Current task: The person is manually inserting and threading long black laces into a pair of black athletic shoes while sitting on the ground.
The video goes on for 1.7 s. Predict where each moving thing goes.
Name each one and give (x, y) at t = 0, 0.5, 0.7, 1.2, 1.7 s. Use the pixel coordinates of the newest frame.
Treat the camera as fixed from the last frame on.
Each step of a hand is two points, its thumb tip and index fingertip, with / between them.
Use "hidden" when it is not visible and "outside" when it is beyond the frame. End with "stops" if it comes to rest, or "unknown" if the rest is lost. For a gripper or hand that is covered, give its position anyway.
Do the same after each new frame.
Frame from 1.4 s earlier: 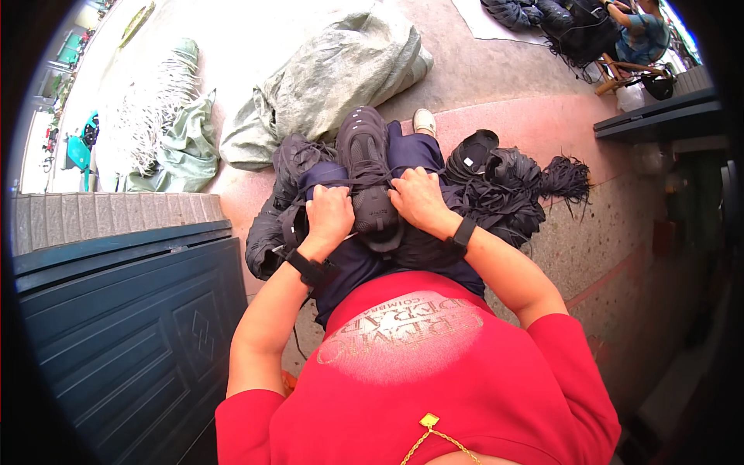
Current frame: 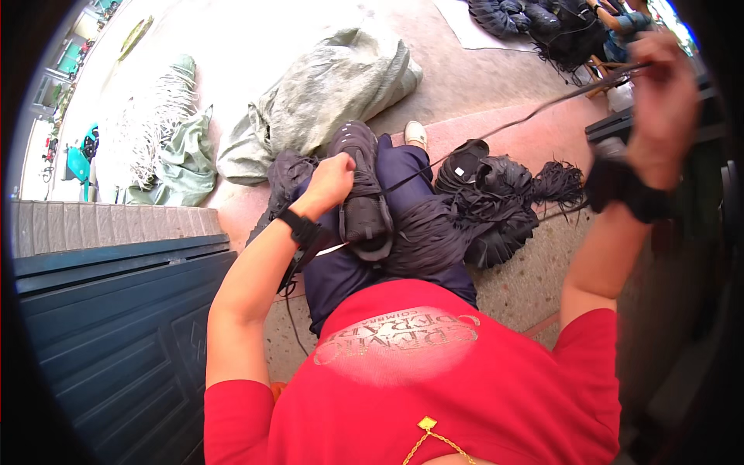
black shoelace: (529, 116) (341, 200) (337, 199) (474, 148) (490, 168)
left hand: (350, 176)/(351, 170) (334, 204)/(333, 201) (335, 202)/(334, 199) (331, 191)/(330, 190) (368, 186)/(363, 201)
right hand: (623, 32)/(616, 36) (353, 208)/(356, 206) (349, 208)/(351, 207) (675, 98)/(676, 117) (659, 90)/(660, 107)

